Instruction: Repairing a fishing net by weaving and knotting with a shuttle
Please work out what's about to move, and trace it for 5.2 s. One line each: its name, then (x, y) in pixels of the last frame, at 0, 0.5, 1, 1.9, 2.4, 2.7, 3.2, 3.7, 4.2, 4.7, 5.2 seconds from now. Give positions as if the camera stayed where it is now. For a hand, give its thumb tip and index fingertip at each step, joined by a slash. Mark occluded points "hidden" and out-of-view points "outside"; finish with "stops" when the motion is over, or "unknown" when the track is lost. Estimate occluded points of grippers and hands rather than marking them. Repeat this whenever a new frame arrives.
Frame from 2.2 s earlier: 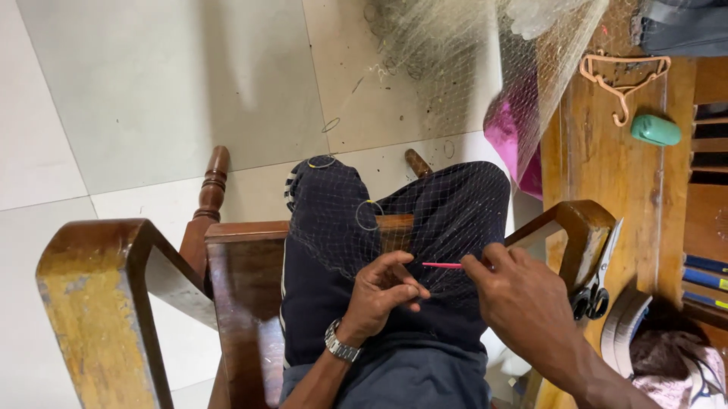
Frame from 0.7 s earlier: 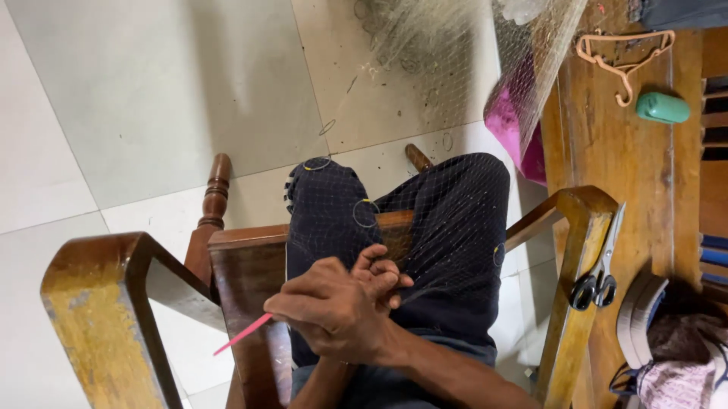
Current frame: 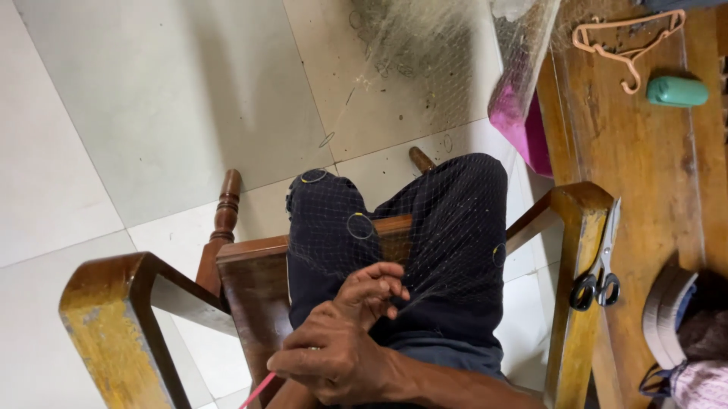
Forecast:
pink netting shuttle: (264, 385) (260, 390) (256, 405) outside (433, 291) (436, 296) (432, 299) (400, 289) (411, 310) (424, 335) (439, 364)
translucent fishing net: (430, 176) (433, 176) (433, 182) (437, 183) (444, 186) (451, 191) (454, 194) (455, 190) (462, 201) (467, 204) (462, 201)
left hand: (390, 284)/(401, 271) (396, 289)/(394, 281) (400, 293)/(401, 288) (396, 285)/(397, 291) (409, 296)/(406, 299) (413, 301)/(410, 304) (415, 304)/(411, 305) (413, 293)/(416, 303) (419, 313)/(416, 316) (424, 327)/(419, 325) (405, 303)/(400, 316)
right hand: (280, 366)/(271, 363) (277, 384)/(270, 377) (275, 398)/(265, 387) outside (456, 293)/(446, 282) (456, 299)/(450, 289) (448, 301)/(445, 293) (414, 296)/(414, 290) outside outside (450, 375)/(446, 367)

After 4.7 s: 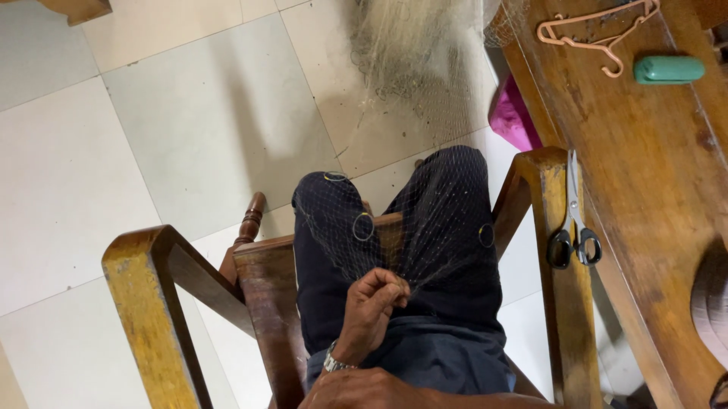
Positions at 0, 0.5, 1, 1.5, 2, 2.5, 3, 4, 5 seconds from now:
pink netting shuttle: (384, 280) (392, 299) (417, 271) (412, 269) (381, 262) (321, 382) hidden hidden hidden
translucent fishing net: (430, 174) (426, 174) (430, 173) (428, 172) (431, 172) (432, 173) (426, 172) (419, 162) (414, 162)
left hand: (401, 291)/(397, 290) (384, 270)/(381, 284) (381, 261)/(385, 280) (380, 261)/(384, 277) (386, 267)/(387, 273) (374, 262)/(390, 270) (377, 267)/(379, 270) (366, 263)/(369, 271) (359, 259)/(364, 262)
right hand: (340, 406)/(314, 405) (403, 308)/(399, 301) (434, 272)/(429, 266) (426, 272)/(422, 264) (397, 269)/(391, 254) (339, 359)/(335, 353) (324, 407)/(326, 405) (299, 382)/(281, 380) (282, 381)/(274, 381)

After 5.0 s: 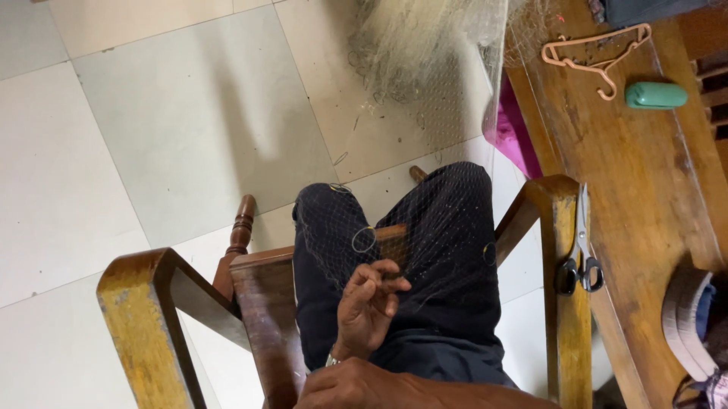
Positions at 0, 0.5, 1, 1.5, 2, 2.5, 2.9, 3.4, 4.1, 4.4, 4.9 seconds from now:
pink netting shuttle: hidden hidden hidden (260, 382) (397, 318) (460, 277) (405, 275) (407, 263) (382, 286) (377, 287) (368, 307)
left hand: (373, 280)/(377, 284) (375, 282)/(379, 288) (368, 276)/(371, 283) (372, 311)/(365, 289) (358, 277)/(338, 256) (362, 277)/(344, 257) (374, 289)/(356, 262) (377, 297)/(359, 266) (380, 314)/(363, 275) (382, 316)/(366, 278) (385, 318)/(369, 279)
right hand: outside outside outside (273, 379)/(269, 379) (411, 324)/(404, 318) (459, 288)/(451, 295) (443, 285)/(416, 265) (443, 265)/(419, 254) (398, 274)/(387, 265) (401, 274)/(392, 271) (385, 302)/(379, 288)

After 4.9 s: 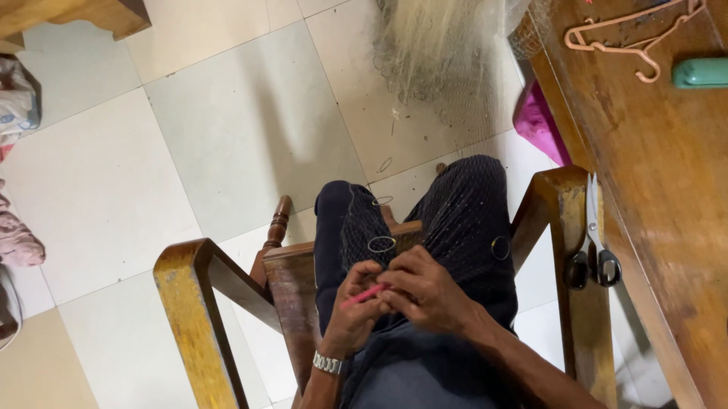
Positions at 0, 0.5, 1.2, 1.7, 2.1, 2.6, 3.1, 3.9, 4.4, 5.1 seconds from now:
pink netting shuttle: (370, 293) (307, 334) outside outside outside (253, 370) (420, 292) stops
left hand: (391, 306)/(378, 270) (379, 287)/(371, 271) (383, 283)/(382, 281) (385, 285)/(382, 280) (383, 283)/(382, 282) (390, 284)/(388, 288) (394, 281)/(391, 285) (394, 279)/(394, 283) stops
right hand: (385, 289)/(380, 277) outside outside/(188, 406) (204, 398)/(182, 399) outside (309, 348)/(286, 337) (437, 300)/(429, 288) (434, 299)/(428, 286) (433, 301)/(426, 289) (428, 304)/(420, 292)

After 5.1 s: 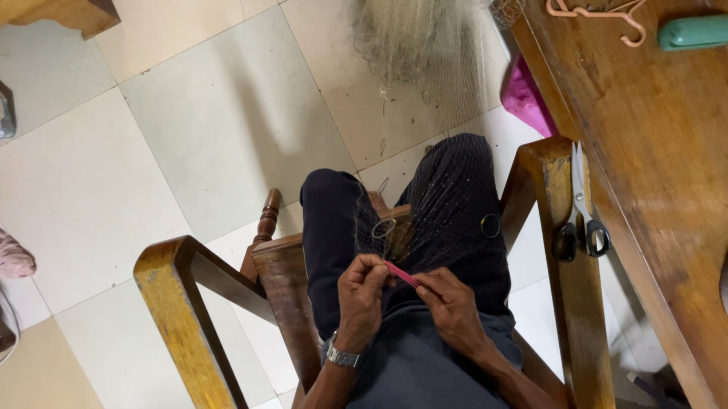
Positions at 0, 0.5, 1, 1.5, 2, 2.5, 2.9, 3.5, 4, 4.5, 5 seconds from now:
pink netting shuttle: (404, 276) (402, 276) (392, 250) (383, 243) (381, 228) (416, 221) (431, 214) (424, 216) (414, 281) (430, 218) (437, 219)
left hand: (386, 266)/(385, 269) (385, 264)/(386, 266) (391, 258)/(393, 264) (388, 253)/(390, 254) (390, 253)/(395, 256) (390, 254)/(391, 258) (392, 255)/(392, 259) (396, 259)/(396, 263) (391, 256)/(394, 261) (392, 259)/(393, 263) (388, 260)/(386, 263)
right hand: (418, 288)/(409, 276) (415, 288)/(407, 278) (409, 262)/(408, 243) (398, 251)/(400, 233) (385, 234)/(383, 230) (409, 225)/(398, 229) (425, 219)/(418, 218) (417, 228)/(410, 228) (415, 267)/(403, 269) (422, 228)/(418, 225) (432, 222)/(425, 225)

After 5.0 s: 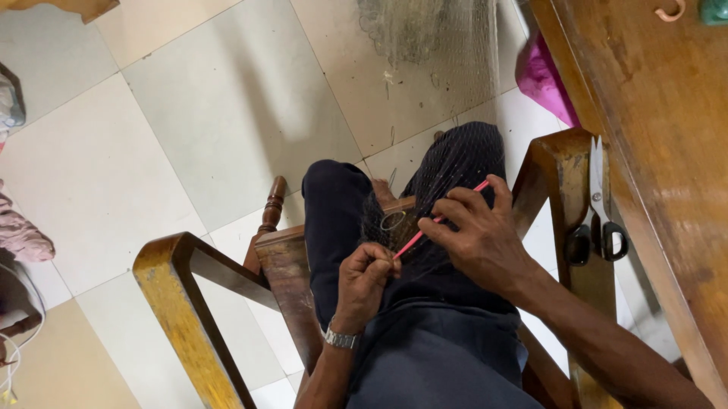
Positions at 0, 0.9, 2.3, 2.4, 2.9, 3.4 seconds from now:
pink netting shuttle: (438, 219) (431, 217) (413, 245) (411, 245) (411, 275) (410, 256)
left hand: (387, 258)/(386, 261) (386, 258)/(385, 257) (387, 250)/(388, 256) (387, 249)/(389, 254) (402, 265)/(404, 270) (395, 263)/(393, 265)
right hand: (432, 223)/(425, 224) (430, 214)/(419, 219) (434, 236)/(427, 240) (432, 240)/(427, 242) (409, 253)/(421, 264) (427, 236)/(425, 240)

